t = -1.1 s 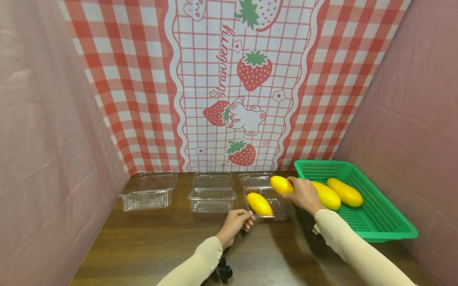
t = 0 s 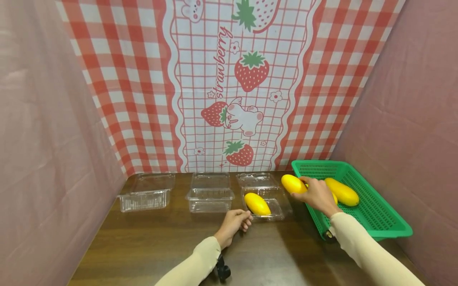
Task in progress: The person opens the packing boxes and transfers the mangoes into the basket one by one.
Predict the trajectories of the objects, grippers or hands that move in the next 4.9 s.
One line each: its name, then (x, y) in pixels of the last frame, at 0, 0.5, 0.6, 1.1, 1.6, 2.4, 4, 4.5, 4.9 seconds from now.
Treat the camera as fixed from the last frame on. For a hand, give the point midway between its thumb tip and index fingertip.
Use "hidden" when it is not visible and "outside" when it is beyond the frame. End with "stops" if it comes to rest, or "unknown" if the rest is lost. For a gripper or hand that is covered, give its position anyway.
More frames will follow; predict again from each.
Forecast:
yellow mango: (295, 185) (302, 185) (305, 186) (314, 188) (328, 195) (348, 206) hidden hidden (355, 220)
right hand: (299, 186) (305, 186) (307, 186) (316, 189) (330, 194) (352, 205) unknown

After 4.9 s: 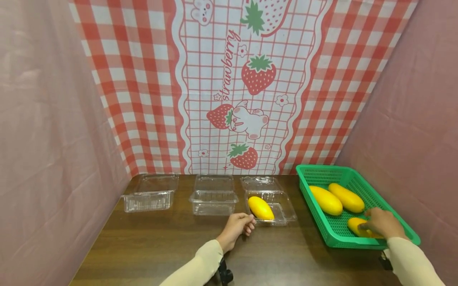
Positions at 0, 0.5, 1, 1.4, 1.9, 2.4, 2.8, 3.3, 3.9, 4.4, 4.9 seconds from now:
right hand: (362, 221) (344, 204) (326, 196) (312, 193) (296, 194) (281, 199) (269, 203) (263, 205) (262, 209) (263, 210) (265, 206)

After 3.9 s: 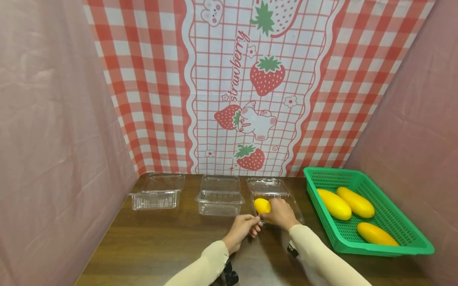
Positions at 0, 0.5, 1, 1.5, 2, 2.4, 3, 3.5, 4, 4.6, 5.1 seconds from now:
yellow mango: (264, 207) (264, 207) (266, 205) (271, 201) (277, 198) (285, 194) (300, 193) (310, 196) (321, 196) (334, 197) (345, 206)
right hand: (269, 211) (269, 211) (271, 208) (275, 205) (281, 200) (288, 196) (303, 195) (313, 197) (323, 198) (335, 198) (348, 207)

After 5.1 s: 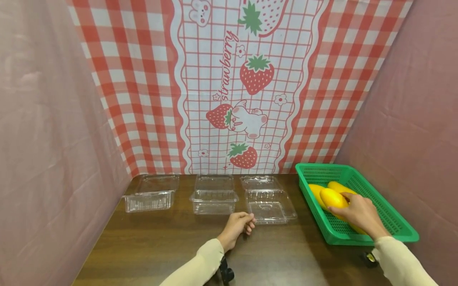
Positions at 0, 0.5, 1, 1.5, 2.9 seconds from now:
yellow mango: (334, 199) (341, 206) (343, 213) (341, 220) (342, 226)
right hand: (338, 201) (344, 206) (346, 212) (341, 224) unknown

